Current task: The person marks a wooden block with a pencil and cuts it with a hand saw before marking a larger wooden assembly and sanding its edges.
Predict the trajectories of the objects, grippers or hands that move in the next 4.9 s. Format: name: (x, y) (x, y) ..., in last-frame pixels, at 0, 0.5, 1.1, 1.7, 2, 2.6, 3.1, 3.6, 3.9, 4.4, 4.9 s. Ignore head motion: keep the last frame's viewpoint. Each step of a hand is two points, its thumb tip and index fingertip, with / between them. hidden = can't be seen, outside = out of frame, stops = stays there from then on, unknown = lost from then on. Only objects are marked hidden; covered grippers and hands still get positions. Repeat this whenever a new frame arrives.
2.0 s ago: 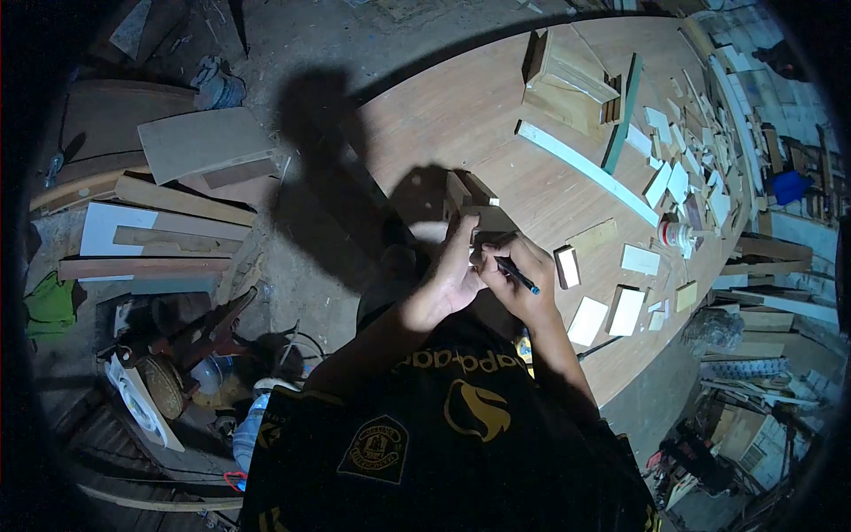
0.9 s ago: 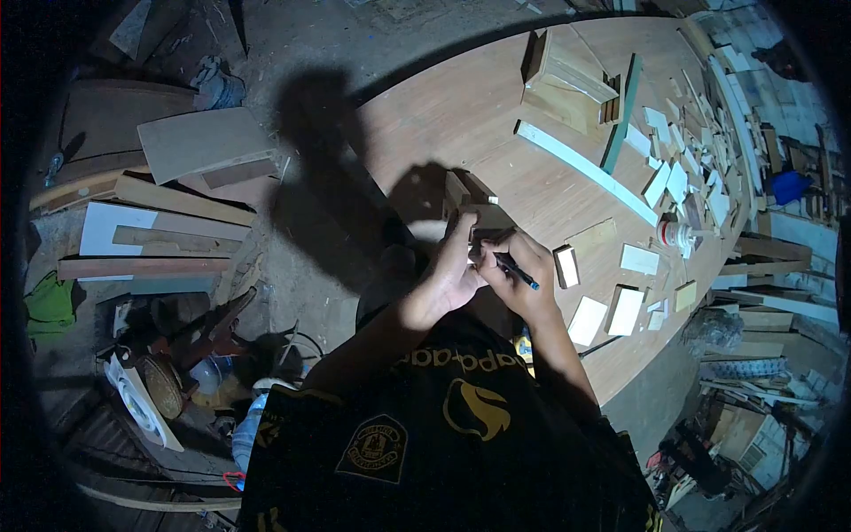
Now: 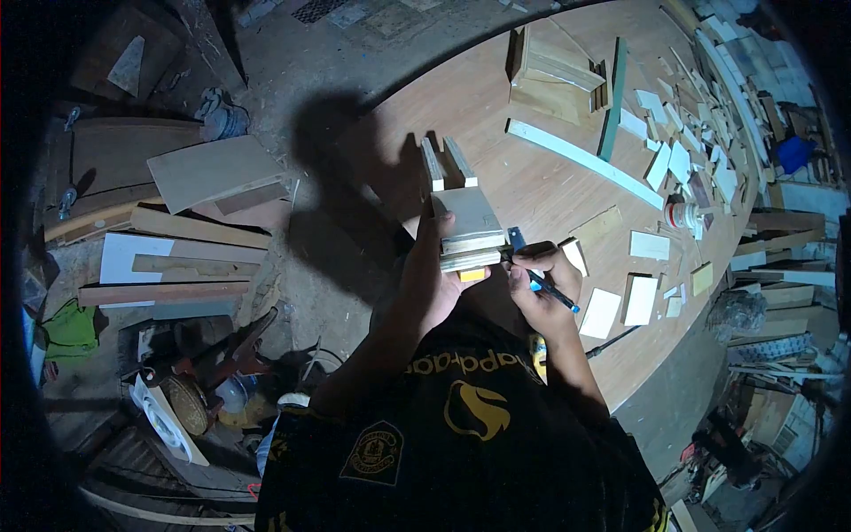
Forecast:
wooden assembly with two rails: (464, 213) (481, 194) (504, 200) (514, 209) (514, 207) (516, 205) (510, 199) (505, 197) (505, 196) (508, 200) (506, 204)
black pen with blue end: (545, 286) (577, 297) (604, 317) (609, 321) (611, 318) (612, 315) (611, 308) stops
left hand: (443, 222)/(456, 207) (458, 206)/(482, 179) (490, 225)/(476, 171) (504, 236)/(488, 173) (504, 232)/(484, 171) (509, 231)/(489, 171) (502, 224)/(485, 164) (496, 221)/(478, 166) (492, 217)/(478, 168) (496, 222)/(479, 167) (494, 227)/(482, 173)
right hand: (511, 268)/(522, 262) (542, 275)/(557, 266) (575, 290)/(589, 281) (582, 293)/(594, 288) (583, 291)/(594, 284) (583, 286)/(596, 282) (581, 280)/(593, 277) stops

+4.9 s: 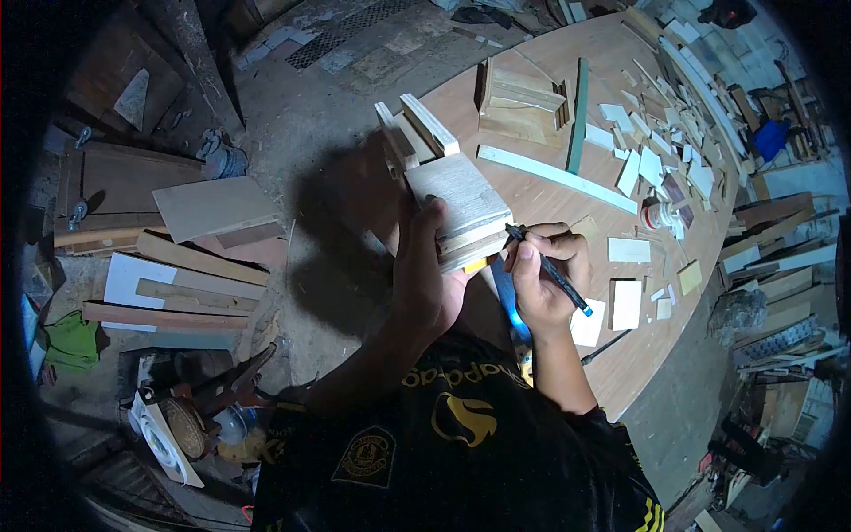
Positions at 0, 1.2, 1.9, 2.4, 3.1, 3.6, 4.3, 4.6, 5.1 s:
black pen with blue end: (551, 271) (555, 273) (553, 268) (533, 289) (514, 290) (509, 291) stops
left hand: (434, 204)/(432, 173) (434, 206)/(426, 173) (436, 203)/(430, 166) (436, 195)/(441, 165) (443, 202)/(453, 172) (441, 197)/(421, 159) (442, 198)/(432, 165) (440, 204)/(432, 165) (441, 201)/(425, 158)
right hand: (517, 245)/(532, 245) (520, 247)/(535, 246) (519, 243)/(533, 243) (500, 274)/(519, 269) (477, 264)/(493, 259) (464, 266)/(484, 263) stops

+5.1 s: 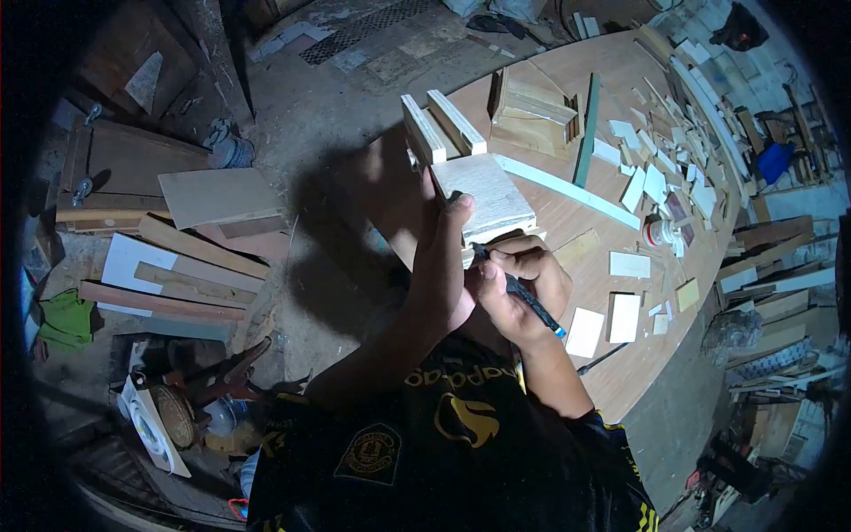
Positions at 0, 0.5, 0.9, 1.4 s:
black pen with blue end: (521, 291) (516, 292) (564, 286) (587, 298)
left hand: (464, 203)/(448, 161) (458, 201)/(471, 173) (455, 203)/(451, 163) (437, 196)/(472, 200)
right hand: (481, 262)/(501, 263) (475, 266)/(496, 265) (534, 263)/(547, 264) (579, 280)/(577, 285)

